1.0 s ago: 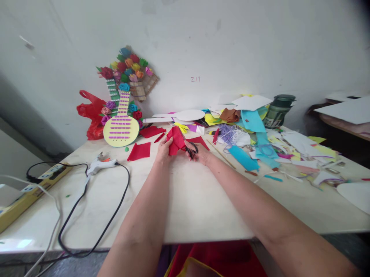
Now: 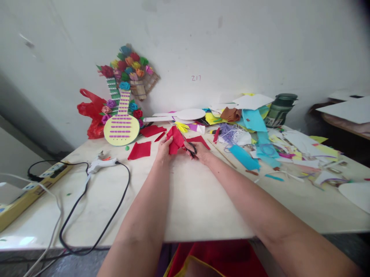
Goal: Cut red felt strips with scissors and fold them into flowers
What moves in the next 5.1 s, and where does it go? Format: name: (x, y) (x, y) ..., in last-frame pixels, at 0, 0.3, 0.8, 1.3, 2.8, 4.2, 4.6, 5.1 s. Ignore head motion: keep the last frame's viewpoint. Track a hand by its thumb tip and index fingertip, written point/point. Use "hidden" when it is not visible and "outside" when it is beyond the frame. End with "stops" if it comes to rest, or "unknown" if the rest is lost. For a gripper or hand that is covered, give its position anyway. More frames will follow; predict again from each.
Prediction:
right hand: (184, 142)/(185, 150) (185, 141)/(186, 147) (186, 139)/(187, 147) (185, 140)/(187, 145) (186, 141)/(185, 144) (185, 141)/(185, 140) (183, 142)/(185, 138) (186, 138)/(186, 134)

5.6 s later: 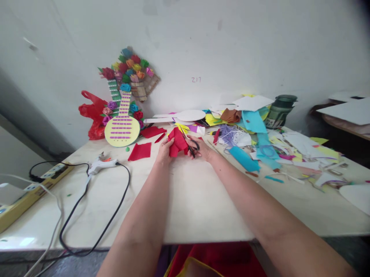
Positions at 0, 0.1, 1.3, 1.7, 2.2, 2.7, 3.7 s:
black-handled scissors: (192, 148) (193, 147) (187, 145) (187, 144) stops
right hand: (186, 140)/(185, 136) (187, 141)/(186, 138) (181, 137)/(181, 142) (180, 137)/(179, 139) (179, 138)/(182, 144) (179, 139)/(183, 145) (182, 135)/(184, 142)

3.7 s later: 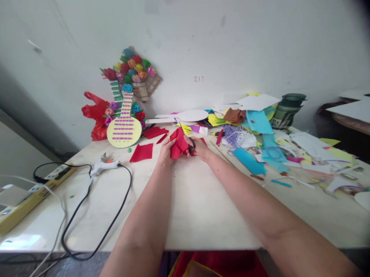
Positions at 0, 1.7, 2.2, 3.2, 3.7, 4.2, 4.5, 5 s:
black-handled scissors: (190, 143) (191, 142) (191, 143) (194, 141) (195, 156) stops
right hand: (184, 136)/(187, 144) (185, 136)/(187, 141) (184, 139)/(188, 138) (191, 144)/(196, 142) (190, 142)/(195, 148) (188, 142)/(192, 146) (190, 141)/(194, 145) (191, 141)/(193, 143)

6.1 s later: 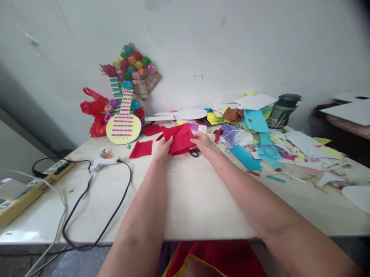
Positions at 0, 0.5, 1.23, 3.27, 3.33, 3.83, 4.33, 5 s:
long red felt strip: (181, 139) (181, 139) (183, 139) (190, 136) (191, 136) (188, 138) (184, 142) (183, 144)
left hand: (174, 137)/(175, 136) (174, 138)/(173, 136) (170, 135)/(172, 136) (173, 147)/(170, 141) (171, 147)/(169, 142) (171, 149)/(170, 141) (170, 145)/(170, 143) (169, 145)/(171, 136)
right hand: (191, 140)/(193, 137) (191, 139)/(191, 132) (192, 135)/(194, 140) (201, 133)/(200, 135) (201, 133)/(200, 135) (197, 133)/(196, 133) (192, 135)/(192, 136) (191, 138)/(191, 141)

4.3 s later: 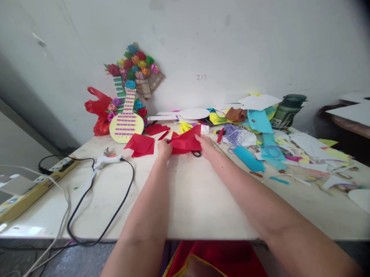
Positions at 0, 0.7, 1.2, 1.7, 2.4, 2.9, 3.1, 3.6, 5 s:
black-handled scissors: (197, 154) (197, 154) (197, 154) (197, 154) (198, 143) (221, 142) (225, 147) stops

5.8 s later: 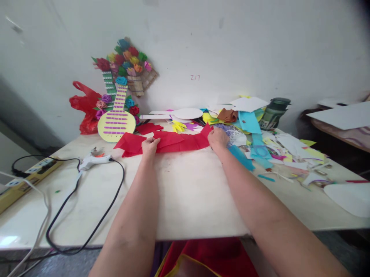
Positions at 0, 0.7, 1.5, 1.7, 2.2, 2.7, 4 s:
long red felt strip: (182, 141) (176, 143) (173, 144) stops
left hand: (161, 139)/(159, 140) (164, 142)/(162, 142) (161, 142)/(158, 144) (160, 142)/(159, 143) (160, 143)/(158, 144) (160, 147)/(159, 140) (162, 147)/(162, 142)
right hand: (214, 131)/(213, 132) (185, 143)/(183, 137) (185, 148)/(183, 145) (184, 150)/(180, 143) (184, 146)/(181, 147) (186, 146)/(180, 147) (186, 149)/(181, 150)

